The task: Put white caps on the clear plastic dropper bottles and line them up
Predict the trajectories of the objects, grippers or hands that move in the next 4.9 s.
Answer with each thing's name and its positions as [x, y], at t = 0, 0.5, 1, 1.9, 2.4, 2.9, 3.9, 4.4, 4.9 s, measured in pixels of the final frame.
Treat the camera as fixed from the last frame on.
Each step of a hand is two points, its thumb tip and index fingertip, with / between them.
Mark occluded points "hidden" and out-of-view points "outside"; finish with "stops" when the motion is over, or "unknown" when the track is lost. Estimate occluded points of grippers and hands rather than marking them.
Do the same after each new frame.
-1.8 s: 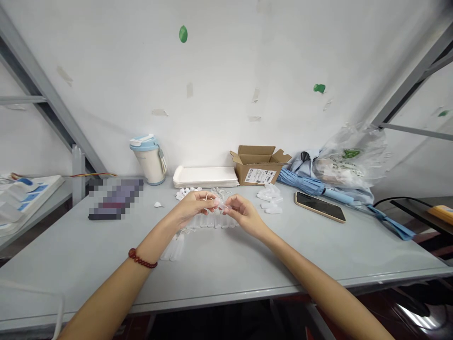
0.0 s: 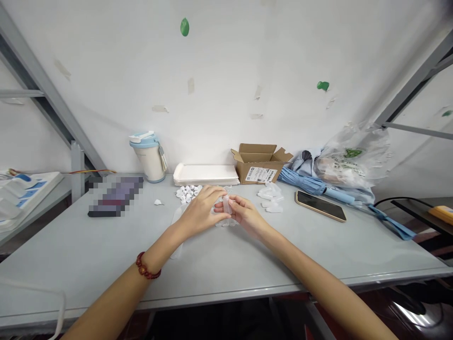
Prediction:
clear plastic dropper bottle: [226, 204] [226, 205] [216, 217] [189, 248] stops
left hand: [229, 213]/[231, 196] [227, 213]/[233, 197] [217, 226]/[221, 207] [186, 260]/[193, 238] [181, 258]/[193, 236] [182, 258]/[193, 235] [205, 196]/[218, 192] [200, 191]/[211, 178] [206, 189]/[209, 185]
right hand: [228, 200]/[223, 200] [226, 202]/[222, 200] [220, 214]/[212, 214] [201, 256]/[194, 247] [201, 262]/[193, 245] [200, 264]/[193, 247] [268, 190]/[258, 188] [264, 194]/[262, 192] [264, 196]/[261, 191]

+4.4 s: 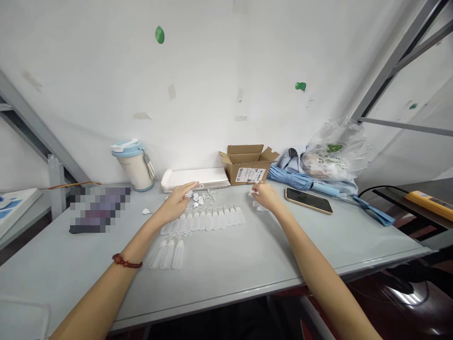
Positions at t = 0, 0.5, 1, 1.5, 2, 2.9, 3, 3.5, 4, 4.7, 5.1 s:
clear plastic dropper bottle: [255, 193] [255, 193] [225, 205] [218, 208] [213, 209] [214, 209] [214, 209] [213, 206] [212, 209] [193, 255] [187, 256]
left hand: [189, 196]/[200, 182] [195, 194]/[198, 189] [202, 197]/[203, 193] [200, 195]/[201, 190] [205, 199]/[206, 194] [212, 208]/[213, 196] [212, 207]/[212, 194] [211, 204]/[211, 195] [216, 216]/[221, 204] [195, 268]/[199, 243] [186, 266]/[193, 247]
right hand: [255, 193]/[253, 191] [255, 195]/[252, 191] [222, 207]/[217, 200] [216, 212]/[212, 205] [214, 215]/[207, 203] [213, 215]/[208, 204] [213, 215]/[207, 203] [215, 212]/[211, 204] [215, 207]/[214, 202] [197, 252]/[196, 254] [195, 258]/[193, 253]

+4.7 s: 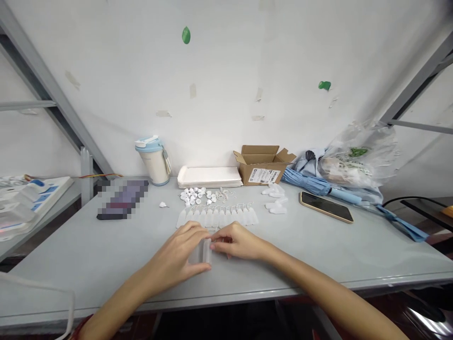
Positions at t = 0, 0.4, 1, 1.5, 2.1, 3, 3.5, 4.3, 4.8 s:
clear plastic dropper bottle: hidden hidden hidden hidden hidden [267, 193] [266, 193] [239, 206] [229, 205]
left hand: [209, 263]/[214, 240] [199, 261]/[207, 243] [196, 261]/[203, 238] [199, 262]/[202, 234] [212, 196]/[222, 198] [197, 190]/[208, 185] [206, 192]/[208, 190] [223, 200]/[220, 196] [225, 200]/[224, 201]
right hand: [211, 248]/[209, 250] [208, 255]/[206, 249] [208, 257]/[205, 252] [209, 258]/[205, 251] [247, 198]/[243, 200] [271, 195]/[265, 189] [268, 193]/[262, 188] [234, 207]/[229, 197] [230, 210]/[227, 199]

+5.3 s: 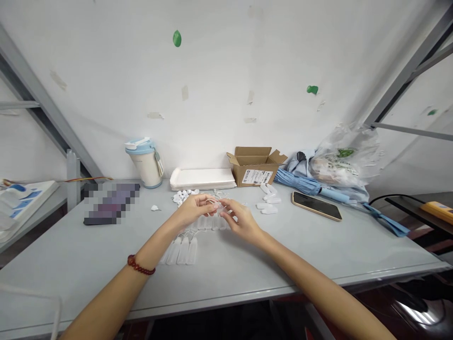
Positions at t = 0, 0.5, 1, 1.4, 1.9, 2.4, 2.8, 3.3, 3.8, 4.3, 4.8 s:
clear plastic dropper bottle: [222, 208] [221, 209] [223, 205] [224, 208] [223, 208] [222, 211] [217, 219] [202, 250] stops
left hand: [219, 205]/[219, 205] [220, 205]/[216, 210] [220, 207]/[219, 210] [224, 211]/[225, 200] [225, 216]/[226, 201] [226, 218]/[227, 203] [218, 228]/[223, 214] [198, 265]/[205, 247] [197, 262]/[204, 244] [199, 265]/[203, 245] [204, 255]/[205, 240]
right hand: [222, 213]/[216, 202] [220, 216]/[215, 205] [221, 209]/[218, 204] [225, 204]/[220, 203] [225, 204]/[220, 203] [223, 205]/[220, 205] [217, 215]/[217, 216] [213, 253]/[211, 258] [211, 250]/[207, 251] stops

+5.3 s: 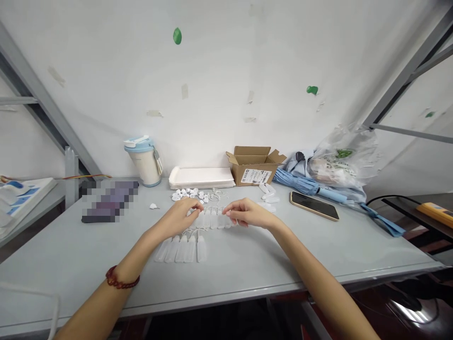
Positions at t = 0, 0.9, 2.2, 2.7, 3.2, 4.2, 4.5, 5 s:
clear plastic dropper bottle: hidden [264, 197] [231, 196] [222, 203] [220, 207] [220, 207] [221, 206] [224, 205]
right hand: [227, 214]/[223, 218] [267, 204]/[260, 201] [232, 198]/[241, 200] [224, 210]/[228, 205] [223, 210]/[227, 206] [219, 214]/[217, 201] [220, 209]/[217, 202] [226, 202]/[219, 198]

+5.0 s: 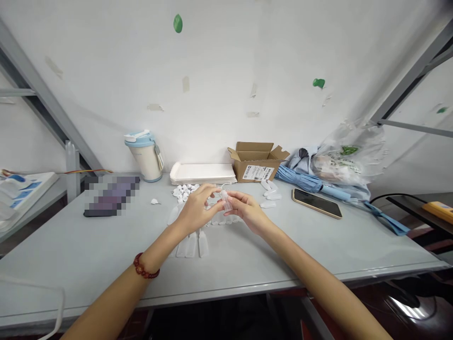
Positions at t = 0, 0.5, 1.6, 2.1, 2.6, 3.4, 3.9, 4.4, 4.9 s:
clear plastic dropper bottle: [226, 201] [223, 205] [224, 207] [226, 200] [224, 208] [209, 246] [204, 246] [203, 243] [208, 246]
left hand: [223, 201]/[225, 193] [217, 190]/[217, 198] [222, 198]/[221, 197] [226, 205]/[226, 191] [226, 216]/[229, 202] [207, 256]/[214, 238] [201, 256]/[208, 235] [204, 254]/[209, 231] [217, 194]/[226, 196]
right hand: [228, 198]/[221, 194] [225, 202]/[218, 198] [225, 203]/[219, 200] [228, 198]/[225, 196] [225, 203]/[223, 202] [215, 243]/[217, 245] [212, 244]/[217, 246] [214, 244]/[216, 245] [265, 201]/[259, 196]

